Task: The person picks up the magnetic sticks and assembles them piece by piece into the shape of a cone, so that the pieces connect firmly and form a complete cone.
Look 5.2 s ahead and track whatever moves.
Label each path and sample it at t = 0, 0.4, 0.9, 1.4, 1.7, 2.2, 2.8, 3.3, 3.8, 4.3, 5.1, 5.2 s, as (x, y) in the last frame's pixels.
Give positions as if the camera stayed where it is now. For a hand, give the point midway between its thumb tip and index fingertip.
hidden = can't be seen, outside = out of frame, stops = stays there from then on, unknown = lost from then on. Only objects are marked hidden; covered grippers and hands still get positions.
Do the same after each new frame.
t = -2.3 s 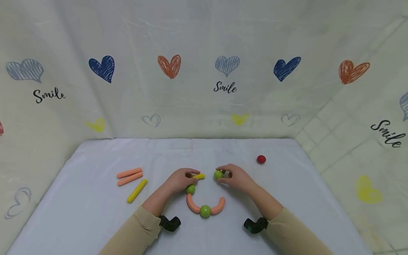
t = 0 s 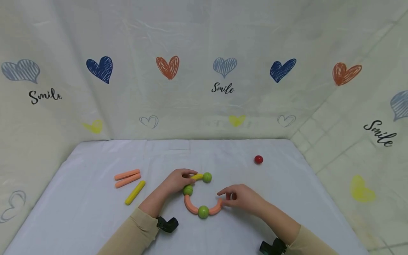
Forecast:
ring of curved magnetic sticks and green balls: (201, 200) (201, 200) (202, 198) (202, 195) (202, 195) (202, 195) (201, 196) (201, 195) (201, 195) (201, 195) (200, 191) (200, 191)
right hand: (225, 201) (223, 208) (222, 206) (221, 199) (221, 198) (223, 197) (220, 197) (220, 195) (219, 193) (215, 187) (213, 180) (214, 180)

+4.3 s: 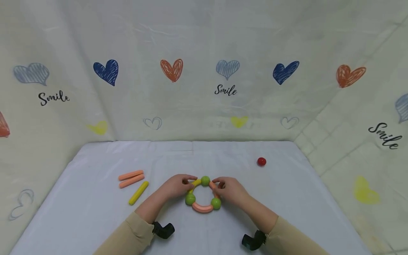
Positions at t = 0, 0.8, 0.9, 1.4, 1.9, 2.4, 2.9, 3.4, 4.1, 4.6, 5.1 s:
straight yellow magnetic stick: (139, 193) (139, 193) (139, 193) (139, 193) (139, 193) (139, 193) (140, 193) (142, 189) (165, 175) (191, 168) (201, 165)
left hand: (201, 184) (199, 180) (198, 180) (184, 175) (162, 175) (151, 182) (150, 186) (151, 182) (172, 169) (197, 164) (207, 162)

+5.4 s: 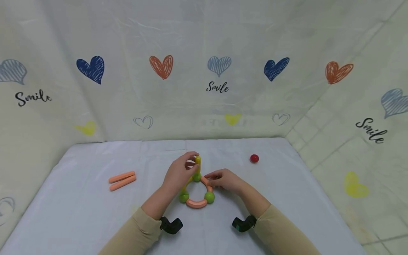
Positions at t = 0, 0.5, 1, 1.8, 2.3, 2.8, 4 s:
straight pink magnetic stick: (123, 183) (123, 183) (123, 183) (123, 183) (126, 182) (127, 182) (149, 181)
left hand: (204, 162) (204, 161) (194, 161) (141, 174) (139, 179) (135, 183) (159, 179)

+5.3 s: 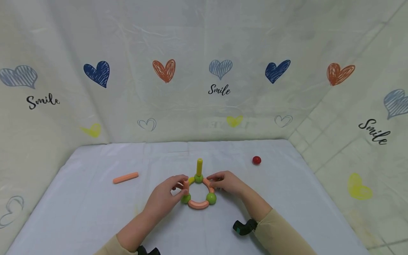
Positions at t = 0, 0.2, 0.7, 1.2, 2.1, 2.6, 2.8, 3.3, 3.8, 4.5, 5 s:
ring of curved magnetic sticks and green balls: (198, 193) (198, 193) (198, 193) (198, 194) (195, 190) (193, 186) stops
straight pink magnetic stick: (186, 188) (186, 188) (186, 188) (186, 188) (182, 180) (181, 172) (182, 171) (183, 167) stops
left hand: (193, 185) (193, 185) (185, 187) (186, 199) (186, 192) (184, 182) (183, 180) (183, 177) (176, 173) (146, 172) (141, 175)
right hand: (213, 183) (213, 183) (213, 183) (213, 185) (213, 187) (210, 188) (209, 190) stops

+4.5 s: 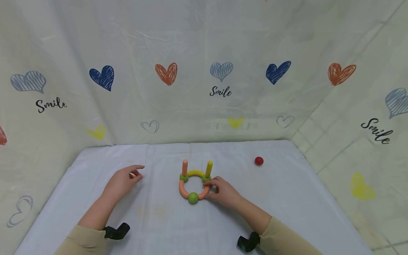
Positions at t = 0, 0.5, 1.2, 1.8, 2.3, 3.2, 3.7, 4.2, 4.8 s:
straight pink magnetic stick: (130, 178) (130, 178) (134, 178) (145, 177) (175, 182) (193, 186) stops
left hand: (149, 173) (144, 175) (144, 177) (155, 174) (182, 180) (200, 184) (197, 181) (189, 184) (185, 188)
right hand: (209, 193) (209, 193) (209, 193) (209, 193) (208, 193) (209, 193) (209, 193) (208, 192) (216, 187)

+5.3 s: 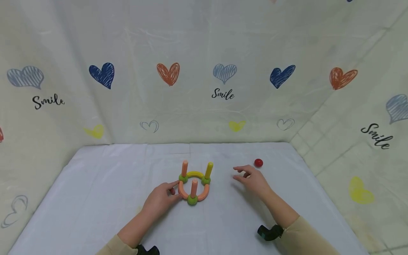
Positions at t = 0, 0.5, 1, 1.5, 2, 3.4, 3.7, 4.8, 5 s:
red magnetic ball: (258, 163) (258, 163) (259, 163) (259, 162) (258, 160) (226, 163) (225, 162) (214, 158) (213, 160)
right hand: (239, 173) (261, 161) (262, 162) (262, 163) (262, 160) (229, 163) (228, 162) (218, 159) (216, 161)

